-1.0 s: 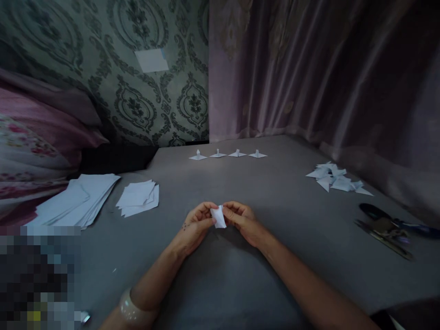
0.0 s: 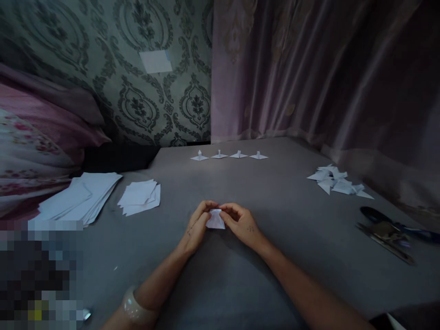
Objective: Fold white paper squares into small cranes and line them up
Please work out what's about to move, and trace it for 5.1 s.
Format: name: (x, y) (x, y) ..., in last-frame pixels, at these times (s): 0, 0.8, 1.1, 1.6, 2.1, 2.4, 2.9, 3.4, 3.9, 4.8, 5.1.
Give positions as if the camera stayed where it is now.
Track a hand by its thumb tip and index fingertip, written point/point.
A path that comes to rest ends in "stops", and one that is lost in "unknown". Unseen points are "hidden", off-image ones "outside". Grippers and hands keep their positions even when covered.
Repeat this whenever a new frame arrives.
folded white paper square: (216, 219) (216, 210) (219, 211) (218, 208) (206, 207) (210, 207) (209, 201) stops
left hand: (211, 216)/(217, 207) (214, 210)/(209, 209) (213, 209)/(208, 210) (209, 205)/(208, 212) (196, 206)/(193, 201) (205, 213)/(206, 205) (200, 218)/(209, 210) (214, 214)/(216, 215) (213, 209)/(212, 211) (213, 209)/(212, 209) (211, 211)/(209, 206)
right hand: (221, 213)/(219, 210) (222, 216)/(223, 201) (219, 213)/(221, 205) (227, 205)/(227, 195) (219, 218)/(213, 212) (221, 219)/(216, 212) (224, 212)/(218, 207) (227, 215)/(222, 215) (226, 210)/(225, 213) (232, 210)/(225, 209) (228, 217)/(215, 214)

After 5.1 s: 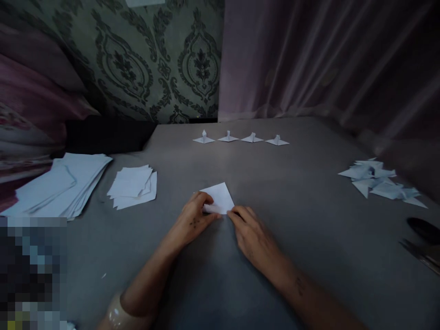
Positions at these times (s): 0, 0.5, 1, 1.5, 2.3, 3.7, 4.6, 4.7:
left hand: (217, 212)/(215, 206) (211, 208)/(220, 206) (220, 212)/(225, 212) (221, 221)/(230, 214) (219, 223)/(237, 213) (226, 221)/(224, 221) (223, 212)/(221, 215) (223, 211)/(222, 214)
right hand: (239, 223)/(223, 217) (237, 224)/(221, 212) (239, 226)/(223, 216) (246, 224)/(230, 218) (253, 222)/(239, 220) (238, 218)/(233, 218) (247, 215)/(238, 212) (245, 220)/(233, 217)

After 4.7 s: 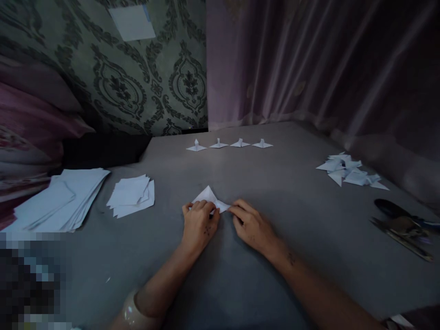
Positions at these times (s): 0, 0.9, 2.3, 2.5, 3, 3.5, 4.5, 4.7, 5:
left hand: (217, 209)/(216, 212) (212, 208)/(208, 198) (215, 218)/(228, 211) (217, 218)/(231, 209) (213, 212)/(216, 202) (213, 217)/(220, 218) (215, 210)/(216, 212) (215, 213)/(214, 207) (206, 212)/(212, 212)
right hand: (237, 215)/(226, 213) (235, 220)/(220, 215) (240, 211)/(233, 213) (240, 211)/(233, 212) (228, 208)/(225, 208) (238, 212)/(225, 204) (232, 209)/(230, 212) (234, 214)/(226, 216) (234, 220)/(224, 217)

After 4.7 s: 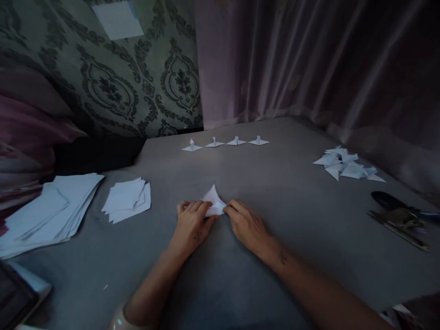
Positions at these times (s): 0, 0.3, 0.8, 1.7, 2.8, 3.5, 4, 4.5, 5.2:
left hand: (213, 214)/(212, 208) (204, 214)/(210, 213) (215, 216)/(218, 215) (215, 219)/(228, 214) (207, 210)/(214, 201) (219, 221)/(217, 219) (217, 215)/(214, 222) (205, 216)/(215, 209) (215, 220)/(222, 215)
right hand: (232, 214)/(223, 216) (232, 219)/(222, 217) (234, 221)/(220, 220) (243, 209)/(234, 209) (228, 207)/(225, 208) (229, 213)/(226, 215) (229, 208)/(227, 210) (232, 218)/(221, 215) (237, 221)/(220, 217)

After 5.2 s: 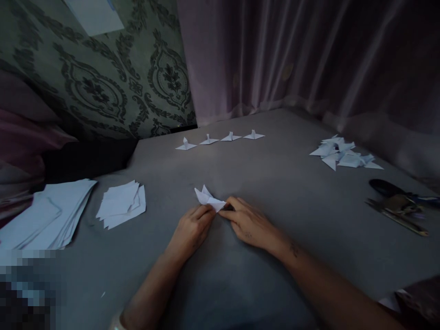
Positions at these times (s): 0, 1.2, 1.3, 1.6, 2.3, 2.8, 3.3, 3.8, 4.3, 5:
folded white paper square: (209, 199) (212, 197) (212, 198) (213, 198) (212, 207) (211, 214) (213, 209) (210, 210) (188, 163) (185, 155)
left hand: (212, 219)/(219, 213) (213, 217)/(225, 210) (213, 216)/(225, 209) (214, 216)/(227, 208) (200, 216)/(208, 205) (194, 223)/(201, 214) (204, 219)/(208, 204) (201, 208)/(201, 206) (174, 165)/(180, 168) (173, 152)/(179, 155)
right hand: (234, 218)/(217, 216) (240, 204)/(231, 206) (240, 204)/(231, 206) (239, 203)/(231, 204) (238, 201)/(232, 202) (238, 201)/(230, 201) (238, 204)/(229, 204) (239, 202)/(230, 203) (210, 160)/(208, 157) (191, 158)/(192, 152)

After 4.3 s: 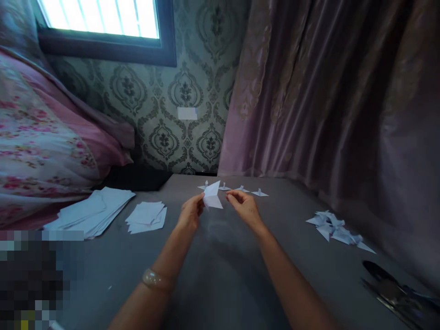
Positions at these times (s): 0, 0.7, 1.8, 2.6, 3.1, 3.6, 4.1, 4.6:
folded white paper square: (212, 195) (210, 191) (218, 183) (217, 185) (218, 185) (214, 190) (215, 197) (217, 196)
left hand: (205, 194)/(205, 198) (205, 186)/(206, 190) (213, 186)/(214, 183) (214, 186)/(216, 184) (215, 186)/(217, 185) (215, 186)/(213, 187) (215, 191)/(213, 194) (216, 194)/(213, 194)
right hand: (228, 197)/(226, 195) (214, 194)/(215, 190) (225, 184)/(222, 182) (221, 185)/(219, 185) (221, 186)/(218, 185) (220, 185)/(219, 185) (217, 191)/(220, 196) (219, 188)/(219, 191)

